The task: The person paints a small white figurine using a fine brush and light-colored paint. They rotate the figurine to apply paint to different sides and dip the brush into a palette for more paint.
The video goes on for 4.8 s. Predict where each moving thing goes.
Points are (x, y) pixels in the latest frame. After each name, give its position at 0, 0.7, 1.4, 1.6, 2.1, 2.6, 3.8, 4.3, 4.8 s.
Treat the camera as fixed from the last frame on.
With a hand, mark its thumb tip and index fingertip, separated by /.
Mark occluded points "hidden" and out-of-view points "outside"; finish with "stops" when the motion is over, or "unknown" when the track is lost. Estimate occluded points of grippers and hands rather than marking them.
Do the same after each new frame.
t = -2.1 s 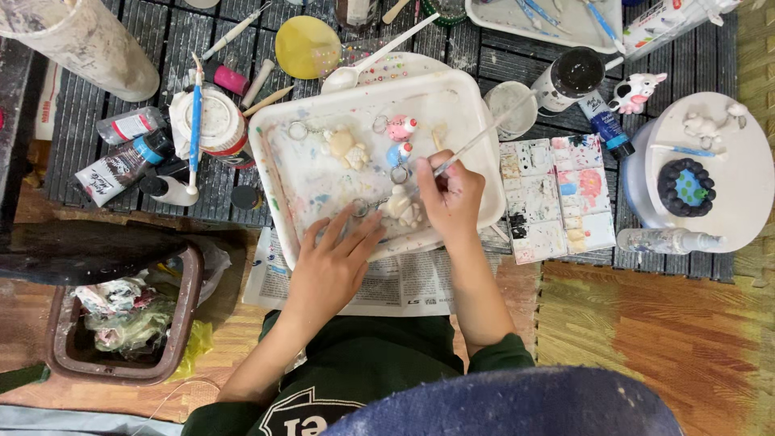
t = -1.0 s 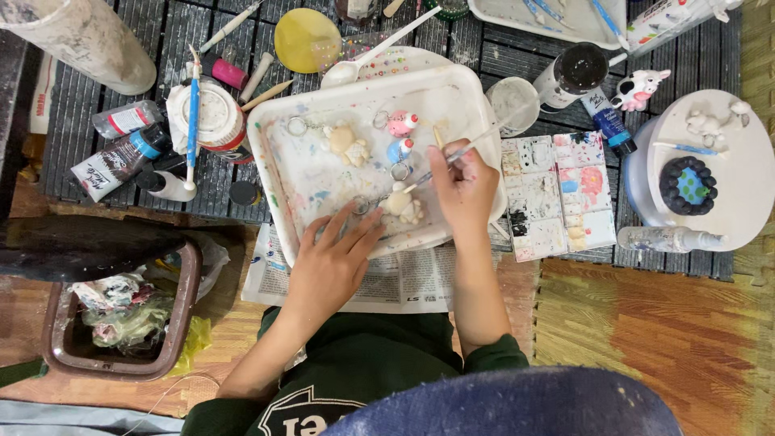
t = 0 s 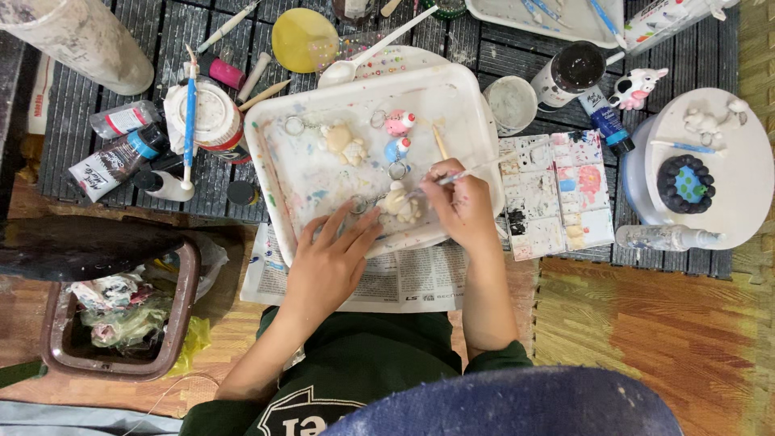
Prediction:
fine paintbrush with clear handle: (477, 168) (481, 157) (484, 161) (484, 159) (494, 157) (456, 259) (457, 231) (478, 221) (451, 226)
right hand: (428, 181)/(434, 181) (429, 168)/(442, 174) (432, 180)/(436, 180) (435, 173)/(440, 175) (444, 168)/(448, 170) (407, 217)/(418, 212) (411, 215)/(414, 213) (415, 206)/(419, 205) (398, 211)/(408, 207)

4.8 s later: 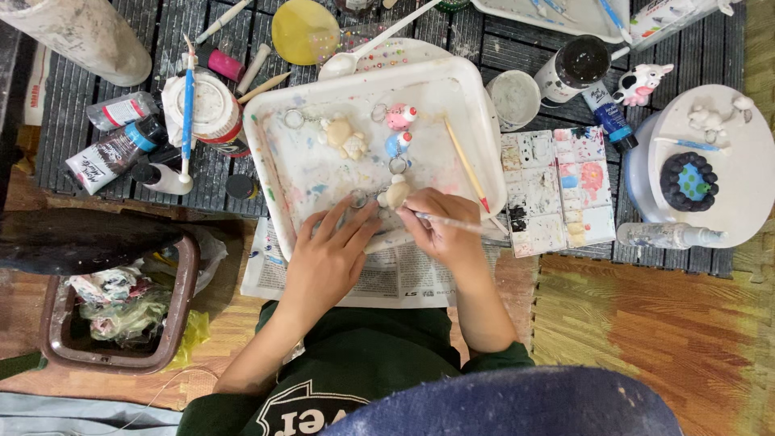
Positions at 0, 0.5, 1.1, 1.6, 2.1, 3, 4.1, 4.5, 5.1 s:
fine paintbrush with clear handle: (453, 223) (482, 215) (462, 223) (477, 215) (443, 222) (468, 218) (509, 213) (516, 220) (617, 275)
left hand: (361, 251)/(374, 220) (361, 250)/(373, 220) (361, 248)/(373, 218) (362, 250)/(373, 219) (362, 249)/(374, 217) (361, 249)/(375, 219) (371, 213)/(396, 171) (359, 209)/(390, 181) (372, 216)/(393, 187)
right hand: (399, 207)/(409, 204) (423, 197)/(429, 195) (410, 205)/(419, 202) (415, 195)/(420, 194) (392, 203)/(405, 202) (409, 189)/(418, 187) (469, 203)/(466, 199) (482, 212)/(476, 210) (598, 249)/(590, 248)

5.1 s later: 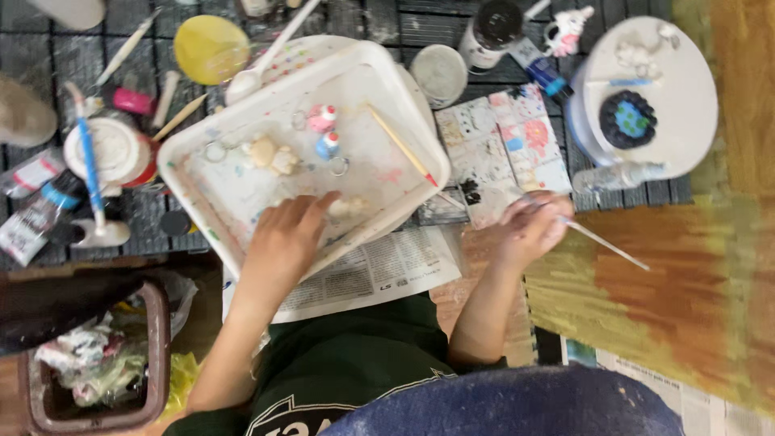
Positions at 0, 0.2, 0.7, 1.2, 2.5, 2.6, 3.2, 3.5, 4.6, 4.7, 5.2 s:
fine paintbrush with clear handle: (574, 226) (611, 228) (596, 217) (524, 219) (420, 236) (414, 239) (427, 223) (422, 232) (418, 242) (420, 246) (434, 207)
small white bear figurine keychain: (348, 207) (348, 205) (340, 196) (336, 201) (329, 203) (329, 203) (328, 202) (327, 200) (329, 205) stops
left hand: (321, 225)/(331, 192) (326, 223)/(331, 191) (325, 220)/(325, 182) (315, 224)/(317, 191) (313, 226)/(315, 194) (313, 226)/(315, 193) (313, 228)/(312, 191) (313, 228)/(310, 190) (333, 237)/(318, 194) stops
right hand: (551, 206)/(544, 206) (590, 202)/(587, 204) (567, 196)/(564, 198) (481, 201)/(478, 197) (369, 214)/(368, 206) (365, 215)/(365, 208) (376, 206)/(371, 202) (370, 209)/(366, 202) (356, 218)/(362, 216) (361, 220)/(366, 215) (387, 198)/(381, 199)

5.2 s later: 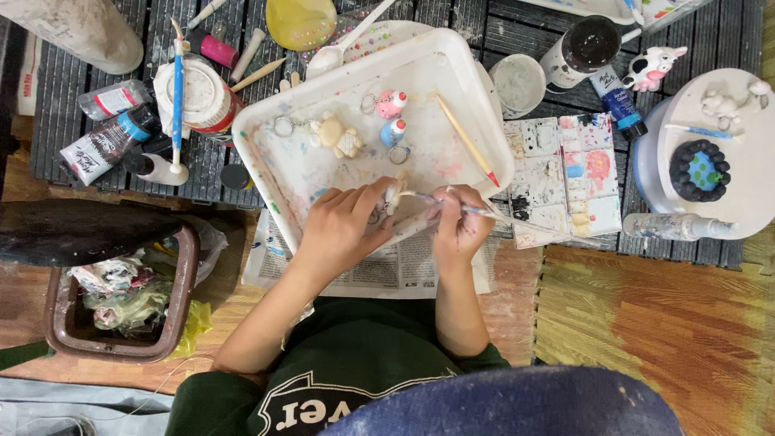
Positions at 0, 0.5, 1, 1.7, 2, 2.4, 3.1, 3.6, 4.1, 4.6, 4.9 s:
fine paintbrush with clear handle: (494, 217) (491, 221) (473, 242) (482, 229) (508, 221) (499, 225) (443, 216) (446, 251) (420, 259) (573, 247) (640, 287)
small white bear figurine keychain: (394, 194) (393, 190) (391, 185) (392, 187) (392, 188) (390, 176) (398, 194) (390, 211) (377, 212) (332, 178) (321, 152)
left hand: (388, 221)/(387, 179) (386, 223)/(386, 178) (386, 215)/(381, 166) (384, 214)/(386, 167) (383, 214)/(388, 169) (375, 204)/(376, 161) (371, 205)/(384, 178) (381, 236)/(380, 179) (369, 235)/(374, 180) (327, 207)/(335, 156) (325, 177)/(318, 126)
right hand: (448, 197)/(441, 197) (442, 202)/(438, 203) (422, 209)/(422, 209) (430, 203)/(425, 203) (460, 191)/(455, 186) (458, 193)/(460, 188) (405, 204)/(435, 197) (398, 224)/(426, 243) (376, 232)/(408, 250) (586, 253)/(586, 242) (663, 269)/(639, 256)

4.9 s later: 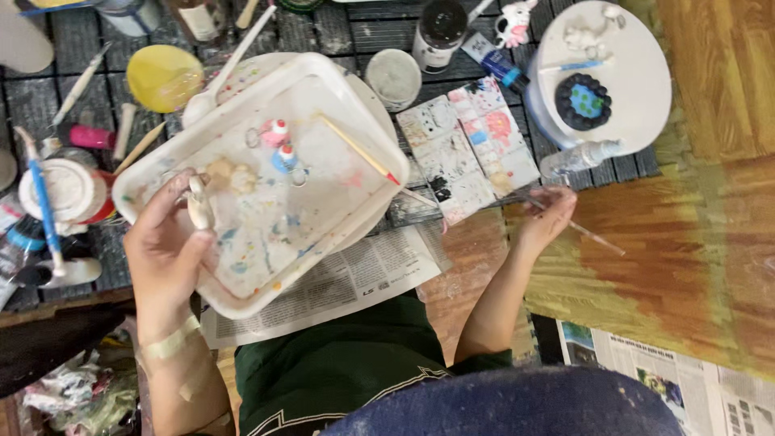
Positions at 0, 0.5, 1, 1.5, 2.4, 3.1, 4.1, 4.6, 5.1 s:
fine paintbrush with clear handle: (563, 219) (555, 206) (549, 208) (348, 233) (376, 230) (384, 259) (387, 257) (386, 238) (329, 251)
small white bear figurine keychain: (200, 206) (289, 243) (247, 257) (249, 250) (258, 242) (265, 237) (268, 240) (277, 246) (266, 252)
left hand: (212, 228)/(188, 182) (300, 272)/(280, 218) (220, 275)/(264, 218) (233, 271)/(256, 214) (261, 269)/(260, 216) (273, 267)/(265, 212) (276, 268)/(265, 213) (287, 273)/(275, 220) (274, 286)/(267, 224)
right hand: (574, 197)/(552, 192) (548, 178)/(533, 187) (523, 173)/(532, 175) (327, 232)/(332, 220) (332, 233)/(338, 222) (331, 257)/(332, 245) (344, 253)/(338, 242) (345, 236)/(340, 229) (286, 278)/(304, 234)

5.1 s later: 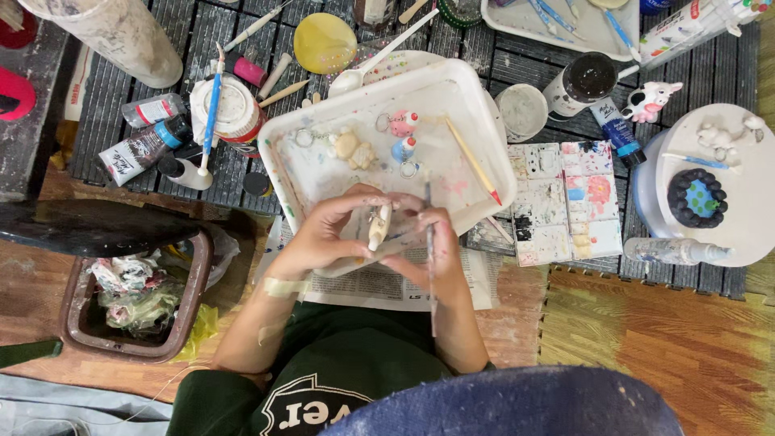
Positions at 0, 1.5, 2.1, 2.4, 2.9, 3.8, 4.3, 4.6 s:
fine paintbrush with clear handle: (430, 248) (437, 239) (448, 234) (446, 229) (447, 234) (444, 235) stops
small white bear figurine keychain: (378, 226) (387, 235) (398, 224) (402, 218) (405, 214) (392, 213) (403, 215) (399, 215)
left hand: (373, 259)/(389, 203) (369, 262)/(388, 207) (351, 220)/(355, 210) (358, 237)/(360, 225) (392, 241)/(388, 210) (389, 227)/(363, 181) (390, 236)/(369, 182) (388, 234)/(367, 204)
right hand: (380, 256)/(416, 224) (407, 249)/(414, 214) (412, 236)/(430, 206) (410, 232)/(432, 208) (405, 230)/(436, 213) (400, 228)/(429, 209) (399, 230)/(428, 214) (396, 229)/(425, 220)

